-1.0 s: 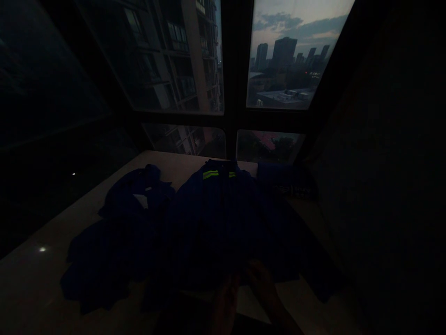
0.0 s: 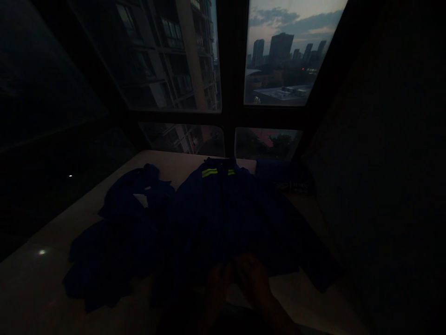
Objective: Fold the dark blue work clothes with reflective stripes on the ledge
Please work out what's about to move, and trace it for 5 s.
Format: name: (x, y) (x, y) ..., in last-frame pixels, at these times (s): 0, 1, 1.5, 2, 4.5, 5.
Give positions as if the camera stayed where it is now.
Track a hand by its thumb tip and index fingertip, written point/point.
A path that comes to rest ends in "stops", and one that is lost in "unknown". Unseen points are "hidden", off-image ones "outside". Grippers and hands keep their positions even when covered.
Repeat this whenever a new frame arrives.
dark blue work jacket with yellow-green reflective stripes: (224, 223) (223, 222) (222, 222) (225, 236) (224, 242) (225, 243)
left hand: (230, 262)/(229, 274) (230, 277)/(228, 270) (234, 273)/(232, 274) unknown
right hand: (237, 265)/(231, 265) (237, 267)/(230, 267) (244, 268)/(235, 259) (257, 295)/(243, 280) (228, 196)/(226, 194) (228, 199)/(224, 197)

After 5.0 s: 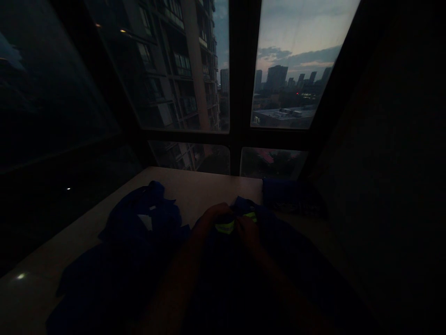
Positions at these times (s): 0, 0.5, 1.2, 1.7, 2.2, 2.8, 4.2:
right hand: (238, 222)/(234, 219) (239, 225)/(233, 219) (248, 224)/(245, 223) (246, 216)/(244, 216) (271, 230)/(269, 224) (255, 225)/(254, 225) (266, 216)/(262, 215)

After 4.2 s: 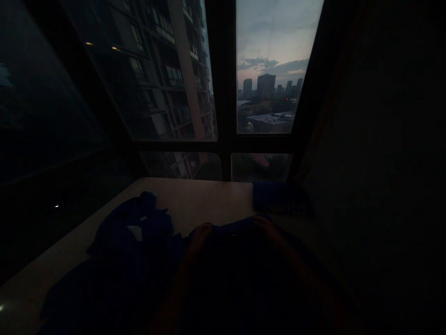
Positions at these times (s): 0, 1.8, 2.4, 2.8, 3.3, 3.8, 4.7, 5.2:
dark blue work jacket with yellow-green reflective stripes: (233, 281) (227, 269) (220, 259) (218, 261) (222, 258) (224, 260) (224, 263) (224, 255)
left hand: (211, 227)/(214, 228) (185, 321)/(187, 300) (181, 259)/(181, 250) (140, 266)/(142, 262) (202, 300)/(207, 282) (211, 309)/(221, 288) unknown
right hand: (254, 219)/(251, 218) outside/(232, 305) (223, 276)/(222, 257) (223, 290)/(221, 268) (261, 290)/(258, 271) (284, 296)/(282, 279) outside/(302, 317) (322, 304)/(310, 284)

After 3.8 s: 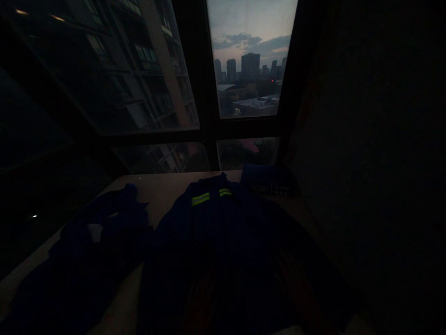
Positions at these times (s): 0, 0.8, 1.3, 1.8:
right hand: (277, 274)/(274, 260) (304, 310)/(293, 290) (310, 278)/(299, 261) (299, 288)/(291, 281)

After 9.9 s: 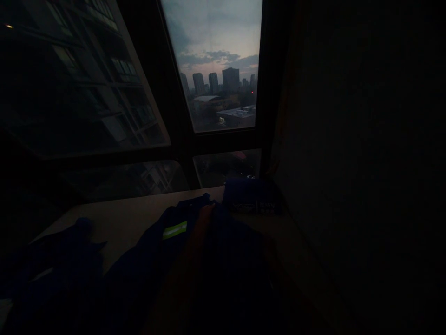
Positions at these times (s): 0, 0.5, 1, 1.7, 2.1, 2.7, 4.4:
dark blue work jacket with yellow-green reflective stripes: (202, 274) (207, 278) (192, 302) (193, 315) (195, 318) (197, 320) (201, 318)
right hand: (257, 234)/(259, 231) (261, 231)/(264, 227) (260, 232)/(263, 225) (285, 331)/(282, 316) outside/(287, 334) outside outside/(254, 316)

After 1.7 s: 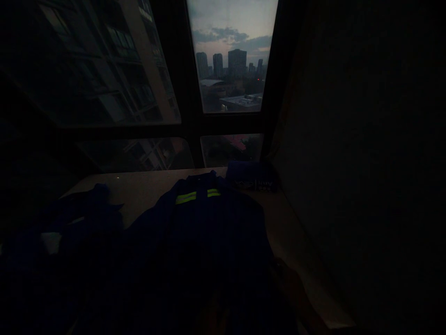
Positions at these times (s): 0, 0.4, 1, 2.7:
left hand: (222, 309)/(219, 293) (238, 307)/(229, 284) (235, 306)/(231, 287) unknown
right hand: (269, 266)/(267, 260) (271, 292)/(270, 269) (276, 286)/(269, 270) (253, 273)/(246, 259)

